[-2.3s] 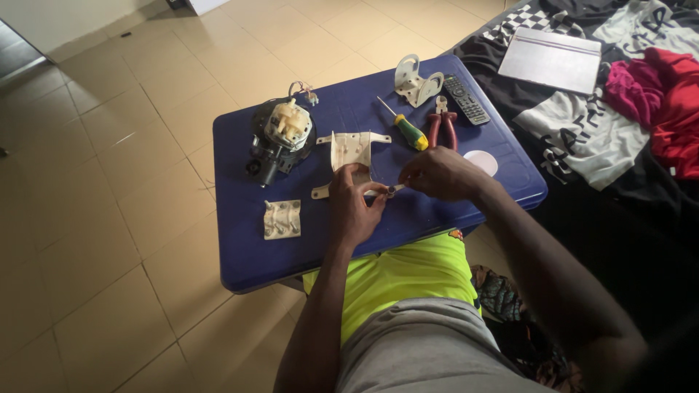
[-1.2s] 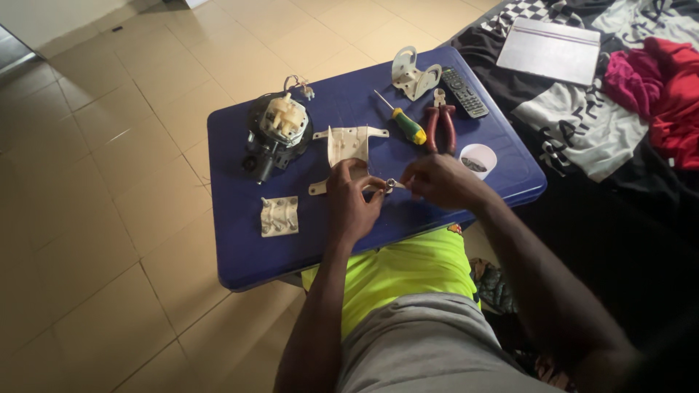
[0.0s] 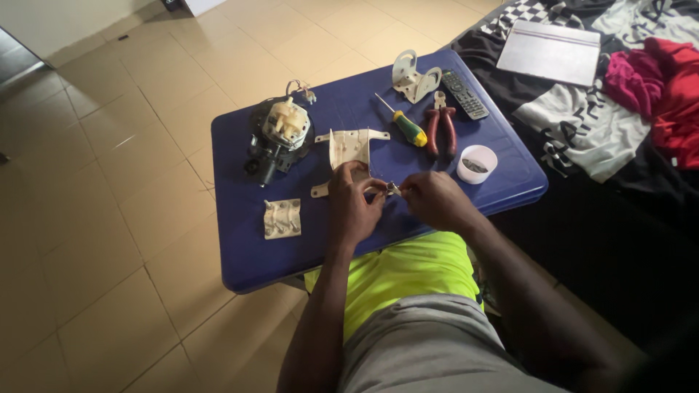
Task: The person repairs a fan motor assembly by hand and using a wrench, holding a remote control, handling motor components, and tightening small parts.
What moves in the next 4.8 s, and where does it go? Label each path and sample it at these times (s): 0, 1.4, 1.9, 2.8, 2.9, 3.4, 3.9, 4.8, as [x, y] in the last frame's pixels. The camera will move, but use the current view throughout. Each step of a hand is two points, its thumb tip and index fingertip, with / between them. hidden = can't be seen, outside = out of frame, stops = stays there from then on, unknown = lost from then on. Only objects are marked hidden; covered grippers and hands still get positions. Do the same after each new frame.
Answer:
small silver combination wrench: [399, 192] [397, 191] [407, 192] [416, 180] [415, 173] [427, 161] [440, 146] [395, 187]
thin wooden toothpick: hidden hidden hidden hidden hidden hidden [394, 153] [413, 151]
right hand: [403, 191]/[401, 190] [402, 191]/[403, 196] [409, 187]/[410, 196] [417, 173]/[412, 180] [417, 173]/[414, 181] [536, 295]/[484, 337] [409, 154]/[409, 150] [397, 187]/[387, 184]

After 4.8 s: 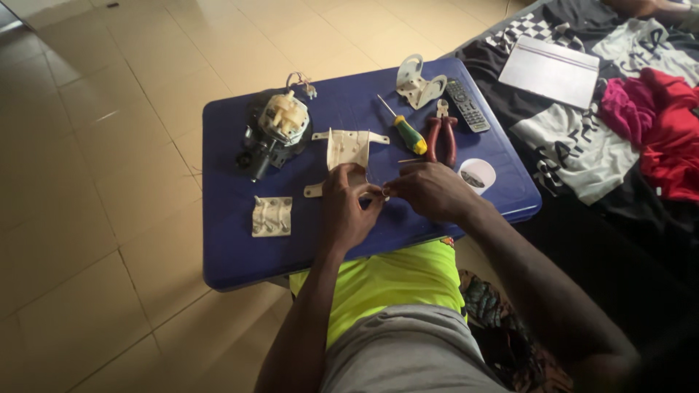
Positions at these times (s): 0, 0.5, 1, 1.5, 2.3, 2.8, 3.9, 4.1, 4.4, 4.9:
small silver combination wrench: [390, 193] [392, 196] [391, 195] [401, 194] [395, 197] [391, 198] [409, 208] stops
left hand: [383, 200]/[378, 194] [386, 197]/[380, 196] [383, 193]/[378, 191] [385, 196]/[379, 192] [385, 195]/[380, 192] [379, 185]/[368, 190] stops
right hand: [393, 194]/[383, 190] [395, 199]/[386, 194] [403, 203]/[396, 199] [396, 198]/[389, 188] [390, 201]/[390, 193] [393, 200]/[396, 185] [465, 113]/[463, 100] stops

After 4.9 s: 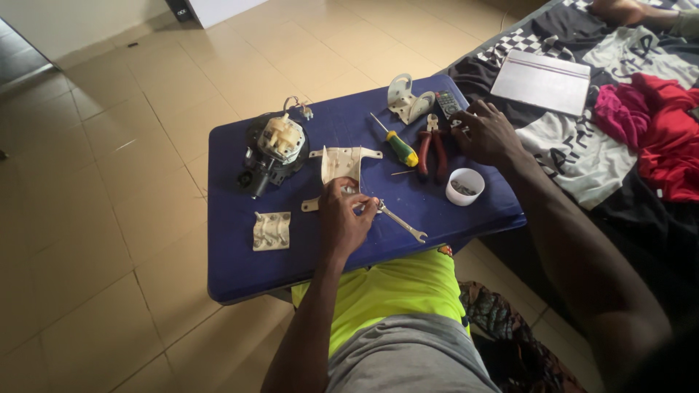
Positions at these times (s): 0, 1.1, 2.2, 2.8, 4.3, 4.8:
small silver combination wrench: [402, 223] [402, 223] [390, 216] [388, 209] [388, 207] [387, 217]
right hand: [454, 133]/[452, 119] [455, 133]/[452, 118] [391, 219]/[390, 209] [398, 205]/[389, 203] [403, 204]/[391, 202] [392, 219]/[388, 215]

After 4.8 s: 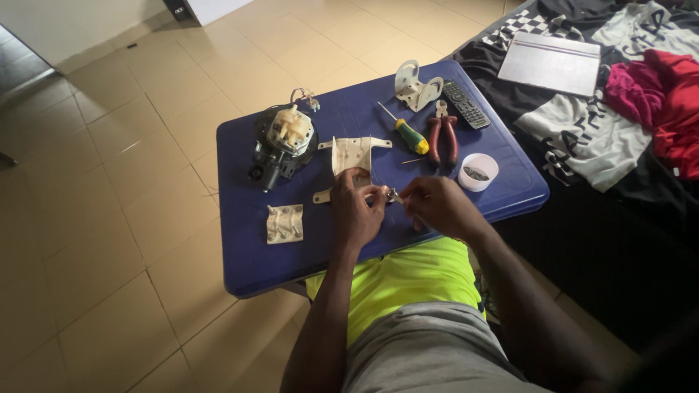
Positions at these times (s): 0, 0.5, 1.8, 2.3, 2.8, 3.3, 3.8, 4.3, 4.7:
right hand: [407, 202]/[403, 199] [416, 183]/[406, 183] [413, 197]/[404, 196] [415, 187]/[410, 186] [411, 200]/[409, 198] [401, 205]/[401, 196] [416, 195]/[408, 188] [408, 197]/[398, 196] [401, 208]/[399, 203]

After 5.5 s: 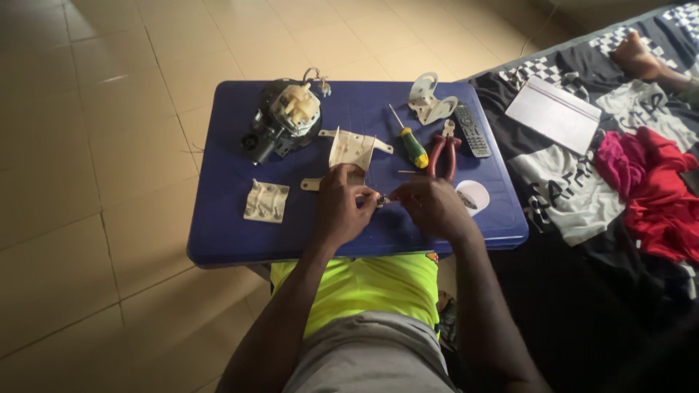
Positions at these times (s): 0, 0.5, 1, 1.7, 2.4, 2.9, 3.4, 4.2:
right hand: [403, 198]/[395, 197] [391, 213]/[389, 206] [408, 205]/[394, 197] [398, 212]/[394, 209] [407, 202]/[395, 196] [407, 203]/[396, 198] [387, 212]/[386, 210] [406, 197]/[397, 194]

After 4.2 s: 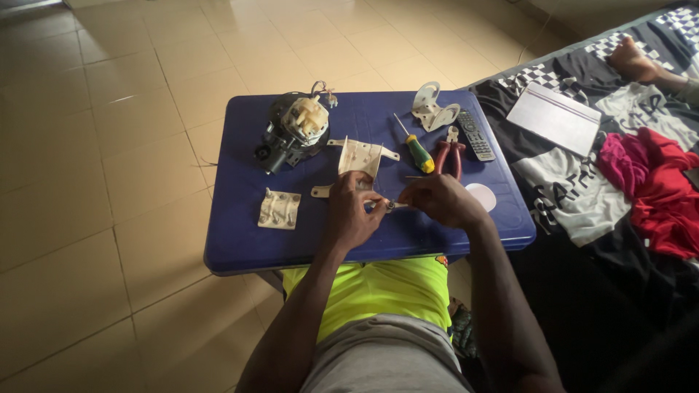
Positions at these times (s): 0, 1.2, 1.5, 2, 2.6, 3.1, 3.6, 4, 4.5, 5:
small silver combination wrench: [401, 205] [399, 204] [399, 205] [394, 231] [404, 208] [401, 214] [403, 223] [401, 204] [399, 218] [404, 223]
right hand: [413, 201]/[404, 199] [411, 203]/[402, 199] [412, 203]/[402, 199] [392, 221]/[393, 218] [418, 203]/[407, 198] [413, 217]/[407, 210] [405, 222]/[396, 208] [419, 201]/[405, 199] [409, 220]/[402, 216] [406, 220]/[399, 217]

